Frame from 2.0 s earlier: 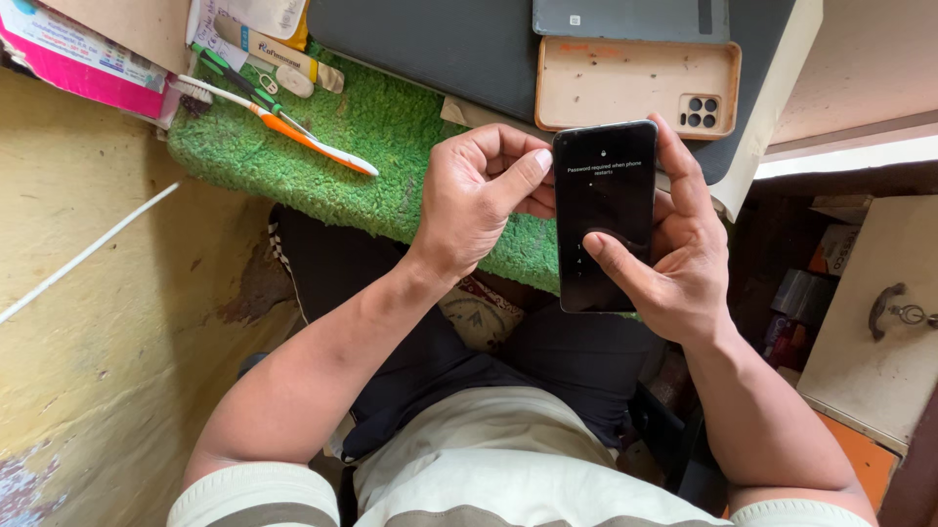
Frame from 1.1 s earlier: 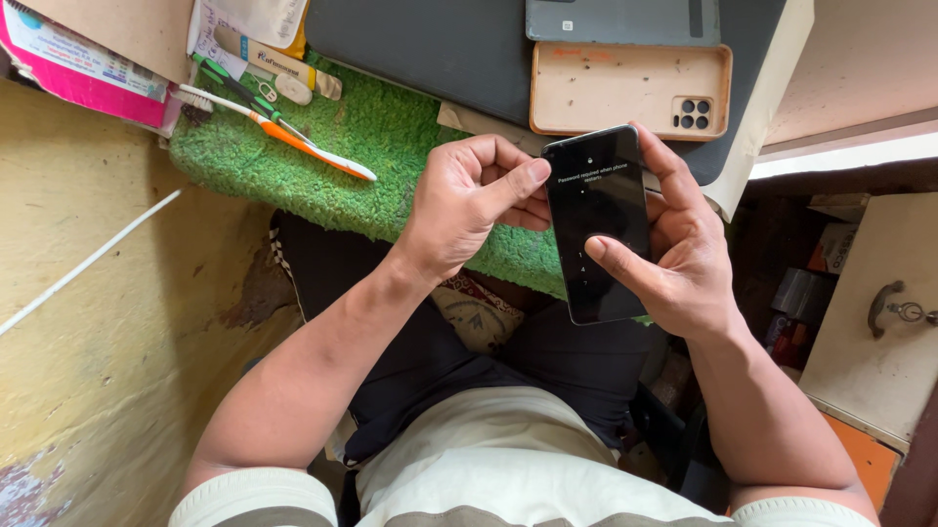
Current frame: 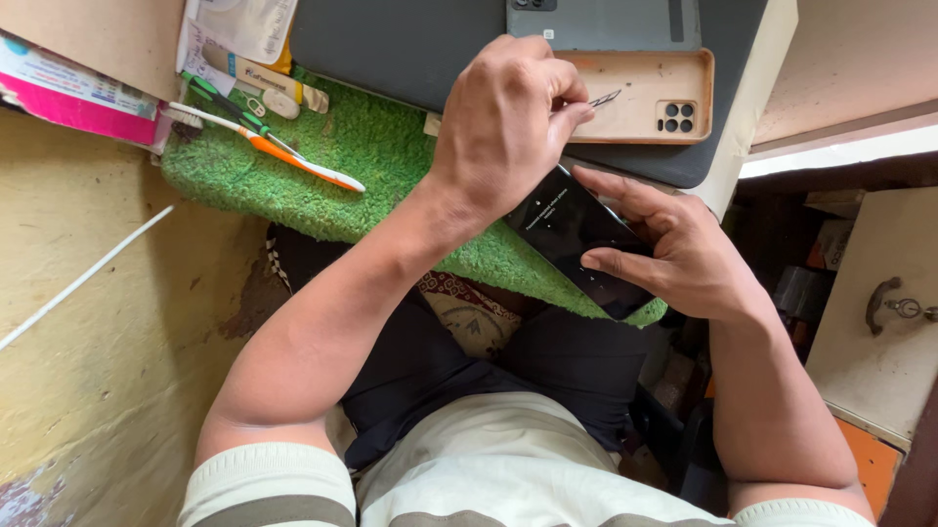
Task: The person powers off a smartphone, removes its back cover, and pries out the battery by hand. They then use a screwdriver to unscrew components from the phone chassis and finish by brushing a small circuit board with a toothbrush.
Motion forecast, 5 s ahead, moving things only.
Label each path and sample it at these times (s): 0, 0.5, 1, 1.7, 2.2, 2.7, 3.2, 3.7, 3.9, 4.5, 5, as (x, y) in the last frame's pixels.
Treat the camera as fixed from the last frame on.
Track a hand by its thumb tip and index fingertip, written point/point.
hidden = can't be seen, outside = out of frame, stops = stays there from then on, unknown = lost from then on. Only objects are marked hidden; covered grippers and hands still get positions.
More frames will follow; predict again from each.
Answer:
black smartphone: (582, 242) (588, 225) (570, 234) (569, 229) (576, 228) (590, 216) (617, 201) (630, 193) (631, 192) (629, 196) (622, 201)
left hand: (592, 105)/(577, 99) (506, 159)/(523, 137) (507, 169)/(527, 143) (509, 171)/(529, 145) (533, 206)/(537, 137) (552, 269)/(550, 154) (568, 310)/(585, 188) (569, 314)/(591, 204) (564, 310)/(591, 206) (568, 312)/(582, 226) (584, 323)/(585, 225)
right hand: (584, 265)/(578, 172) (596, 245)/(588, 144) (574, 253)/(578, 152) (567, 253)/(585, 149) (574, 249)/(595, 142) (584, 233)/(619, 130) (612, 215)/(652, 117) (630, 207)/(673, 120) (632, 204)/(671, 129) (631, 212)/(675, 139) (632, 213)/(665, 145)

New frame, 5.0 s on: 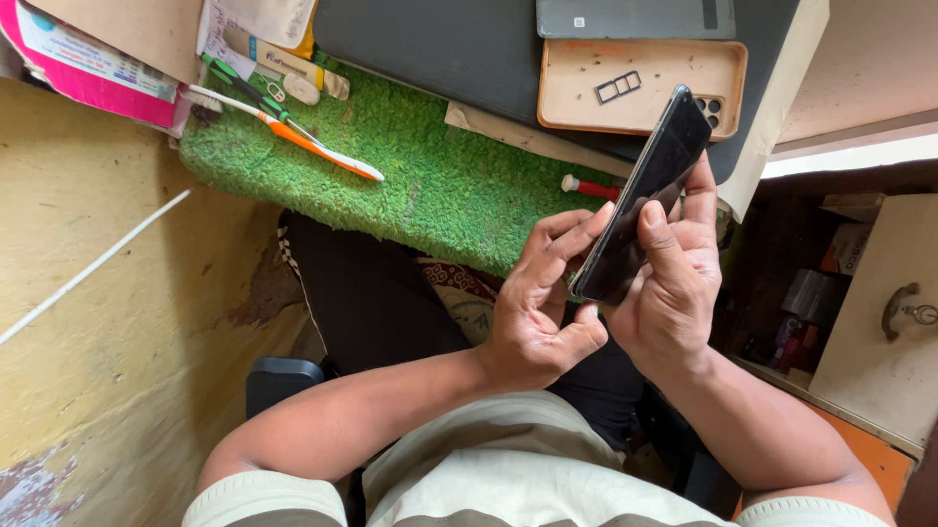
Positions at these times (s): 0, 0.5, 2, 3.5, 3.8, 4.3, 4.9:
black smartphone: (640, 198) (643, 190) (502, 190) (509, 182) (516, 189) (522, 196) (545, 230)
left hand: (597, 320)/(603, 221) (612, 312)/(595, 201) (518, 182)/(436, 115) (499, 190)/(480, 86) (511, 203)/(498, 96) (528, 212)/(520, 97) (566, 265)/(571, 121)
right hand: (651, 211)/(685, 142) (647, 210)/(689, 135) (598, 251)/(585, 224) (558, 256)/(539, 214) (557, 254)/(533, 206) (558, 250)/(536, 219) (589, 194)/(584, 133)

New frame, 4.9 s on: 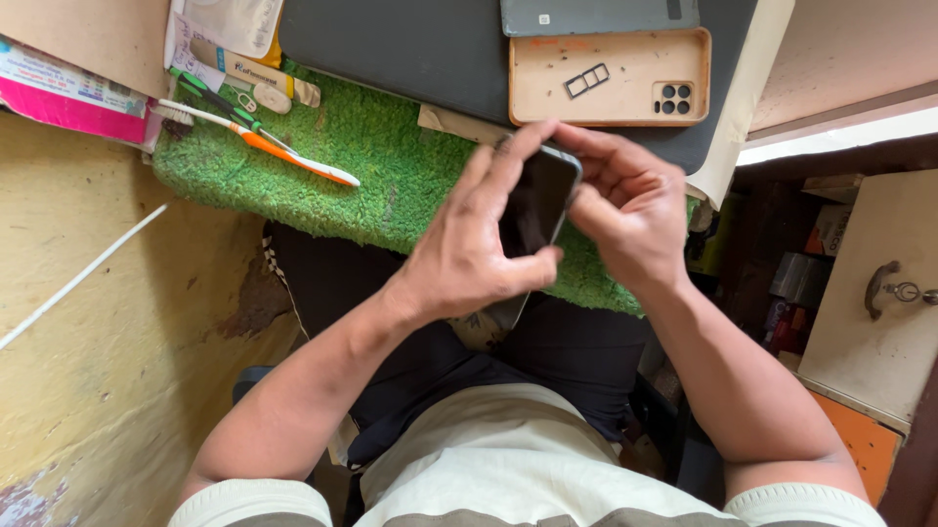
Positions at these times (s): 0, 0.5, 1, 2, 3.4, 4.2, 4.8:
black smartphone: (528, 227) (532, 239) (533, 238) (537, 240) (532, 242) (520, 233) (501, 194)
left hand: (549, 260)/(546, 117) (553, 273)/(551, 114) (547, 268)/(541, 113) (569, 267)/(534, 113) (549, 281)/(562, 134) (551, 261)/(549, 100) (546, 220)/(461, 79)
right hand: (569, 188)/(561, 128) (580, 206)/(572, 148) (576, 221)/(565, 147) (581, 219)/(569, 157) (595, 199)/(578, 177) (591, 234)/(576, 182) (551, 263)/(537, 234)

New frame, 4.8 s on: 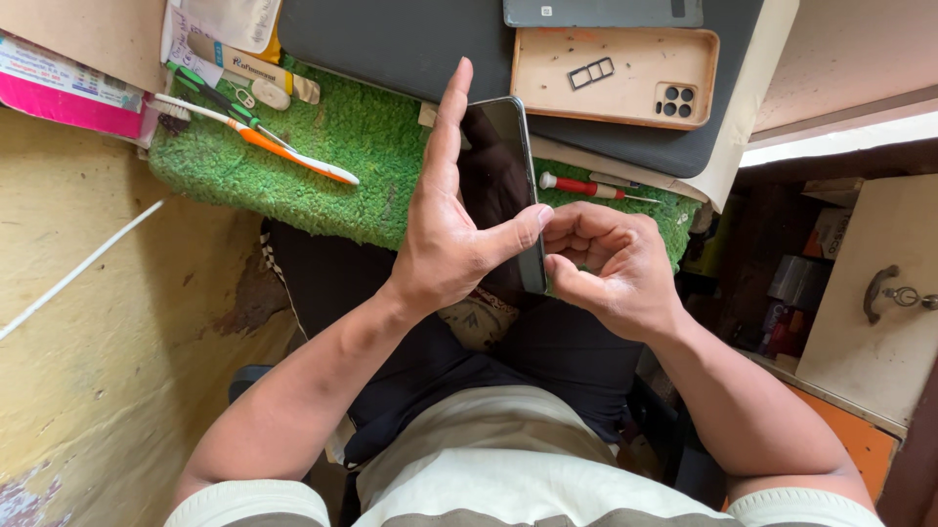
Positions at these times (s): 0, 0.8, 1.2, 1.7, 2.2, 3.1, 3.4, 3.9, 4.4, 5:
black smartphone: (501, 193) (493, 187) (481, 176) (475, 173) (468, 182) (452, 187) (450, 182) (446, 180) (457, 189) (472, 199)
red screwdriver with white cap: (589, 189) (589, 189) (589, 189) (589, 189) (589, 189) (589, 189) (589, 189) (571, 187) (627, 209) (587, 232)
black inner phone back frame: hidden hidden hidden hidden hidden (452, 187) (450, 182) (446, 180) (457, 189) (472, 199)
left hand: (547, 220)/(462, 77) (532, 219)/(432, 72) (520, 191)/(408, 63) (519, 190)/(392, 67) (512, 210)/(365, 96) (435, 230)/(374, 84) (419, 217)/(387, 81) (441, 194)/(399, 115) (451, 169)/(424, 131) (466, 180)/(422, 147)
right hand: (551, 264)/(537, 234) (556, 270)/(532, 226) (560, 271)/(526, 215) (565, 259)/(528, 205) (565, 254)/(541, 225) (531, 237)/(538, 230) (527, 241)/(540, 240) (577, 205)/(582, 175) (616, 226)/(681, 153) (571, 237)/(597, 189)

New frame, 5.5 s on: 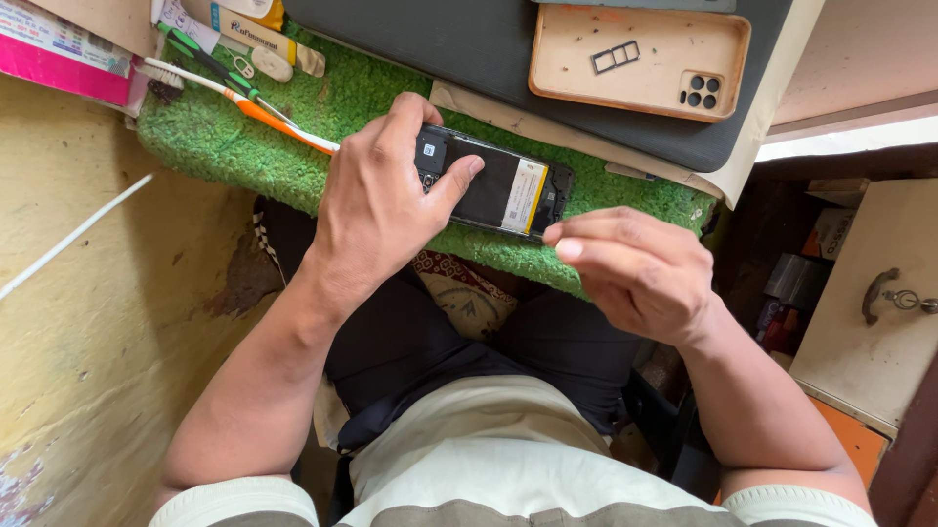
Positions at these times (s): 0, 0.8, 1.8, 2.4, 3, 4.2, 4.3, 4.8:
black smartphone: (479, 183) (485, 181) (516, 184) (494, 182) stops
red screwdriver with white cap: (566, 234) (564, 240) (592, 232) (588, 234) (592, 234) (723, 173) (677, 214) (640, 226)
black inner phone back frame: (479, 183) (485, 181) (516, 184) (494, 182) stops
left hand: (478, 163)/(432, 129) (480, 160)/(436, 124) (537, 212)/(536, 168) (543, 244)/(563, 194) (533, 240)/(544, 190) (539, 239)/(536, 215) stops
right hand: (574, 249)/(567, 238) (549, 250)/(560, 228) (580, 226)/(587, 197) (617, 236)/(594, 212) (581, 233)/(595, 205) (704, 171)/(692, 141) (640, 221)/(643, 199) (613, 228)/(628, 220)

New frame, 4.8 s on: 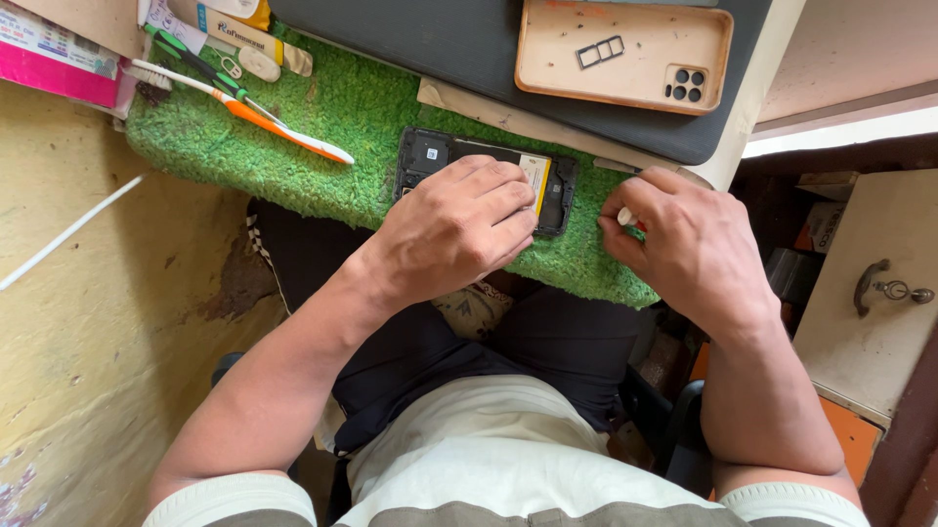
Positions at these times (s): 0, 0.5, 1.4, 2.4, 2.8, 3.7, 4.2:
black smartphone: (487, 181) (489, 180) (502, 188) (510, 198) (507, 196) (499, 190) (493, 193)
red screwdriver with white cap: (632, 221) (708, 129) (600, 217) (586, 220) (587, 220) (610, 215) (645, 208)
black inner phone back frame: (487, 181) (489, 180) (502, 188) (510, 198) (507, 196) (496, 187) (477, 51)
left hand: (533, 232)/(530, 211) (522, 227)/(523, 216) (511, 244)/(521, 140) (507, 256)/(524, 145) (516, 268)/(498, 133) (418, 223)/(432, 122) (432, 137)/(379, 27)
right hand: (605, 224)/(620, 216) (687, 93)/(694, 90) (548, 253)/(562, 143) (546, 259)/(568, 166) (544, 259)/(560, 161) (553, 257)/(572, 150) (560, 243)/(597, 134)

